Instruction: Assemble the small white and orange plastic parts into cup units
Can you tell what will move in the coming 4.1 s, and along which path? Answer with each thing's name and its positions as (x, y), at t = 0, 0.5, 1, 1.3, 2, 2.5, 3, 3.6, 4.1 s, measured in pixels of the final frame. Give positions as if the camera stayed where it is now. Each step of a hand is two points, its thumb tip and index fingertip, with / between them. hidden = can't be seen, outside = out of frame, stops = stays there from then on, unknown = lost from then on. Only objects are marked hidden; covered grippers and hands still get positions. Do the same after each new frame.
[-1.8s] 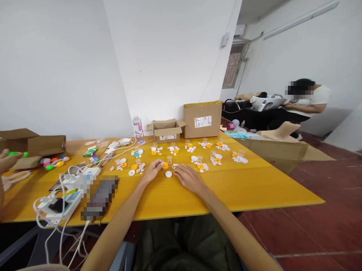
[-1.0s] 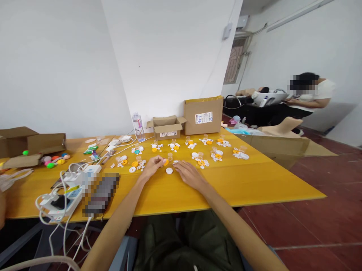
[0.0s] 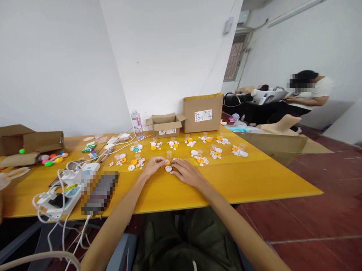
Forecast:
left hand: (170, 160)/(168, 165) (170, 162)/(168, 168) (170, 163)/(166, 170) (170, 164)/(169, 167) (172, 166)/(170, 169) (172, 167)/(171, 169) (172, 167)/(169, 168) (172, 171)/(168, 166) (169, 169)/(168, 165)
right hand: (170, 172)/(168, 169) (167, 170)/(167, 168) (167, 169)/(168, 169) (167, 169)/(167, 168) (166, 170)/(168, 169) (167, 172)/(167, 169) (168, 167)/(169, 166) (183, 155)/(180, 161) (182, 159)/(179, 161)

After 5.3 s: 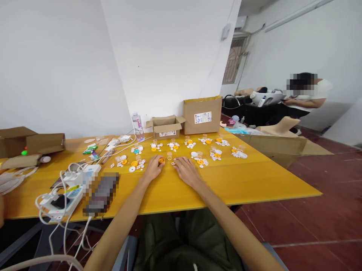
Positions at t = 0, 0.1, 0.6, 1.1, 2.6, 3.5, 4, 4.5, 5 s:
small white plastic gear: (173, 163) (173, 163) (173, 163) (173, 163) hidden (171, 160) stops
left hand: (162, 163)/(165, 160) (162, 163)/(165, 160) (163, 164)/(165, 159) (165, 166)/(169, 158) (169, 166)/(171, 168) (162, 156)/(163, 156) stops
right hand: (174, 166)/(171, 164) (174, 166)/(171, 163) (179, 165)/(177, 164) (179, 164)/(176, 164) (179, 166)/(172, 165) (175, 161)/(169, 160) (170, 158)/(167, 159) stops

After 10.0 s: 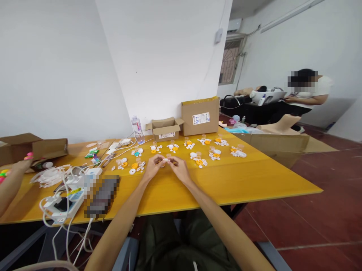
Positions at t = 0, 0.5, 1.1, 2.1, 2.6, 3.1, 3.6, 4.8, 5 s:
small white plastic gear: (165, 160) (166, 160) (165, 160) (165, 159) (165, 158) (158, 154) (157, 153) (168, 161) (169, 161)
tiny white plastic peg: hidden hidden hidden hidden hidden (179, 163) (178, 163) (175, 157) (175, 157)
left hand: (168, 160)/(165, 161) (168, 161)/(164, 162) (168, 160)/(164, 162) (167, 159)/(165, 159) (168, 159)/(166, 158) (161, 154)/(160, 153) (160, 154)/(159, 152) (172, 165)/(169, 160) (172, 165)/(169, 161)
right hand: (166, 161)/(164, 161) (165, 161)/(164, 162) (166, 162)/(164, 162) (167, 160)/(164, 161) (166, 161)/(164, 162) (182, 159)/(179, 158) (177, 164)/(175, 164) (173, 157)/(172, 158) (174, 156)/(174, 158)

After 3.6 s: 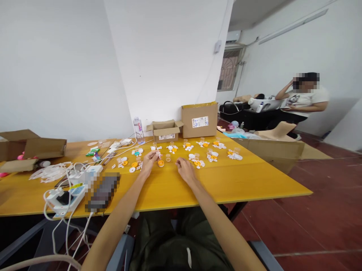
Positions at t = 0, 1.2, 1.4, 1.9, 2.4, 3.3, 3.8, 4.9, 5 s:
small white plastic gear: (157, 153) (168, 161) stops
left hand: (160, 154)/(159, 152) (171, 165)/(168, 160) (172, 165)/(168, 161) (171, 164)/(168, 160) (171, 164)/(167, 160) (172, 164)/(168, 161) (172, 165)/(169, 162) (172, 163)/(173, 165) (172, 164)/(173, 166)
right hand: (176, 165)/(174, 165) (172, 157)/(172, 159) (173, 156)/(173, 159) (170, 159)/(170, 159) stops

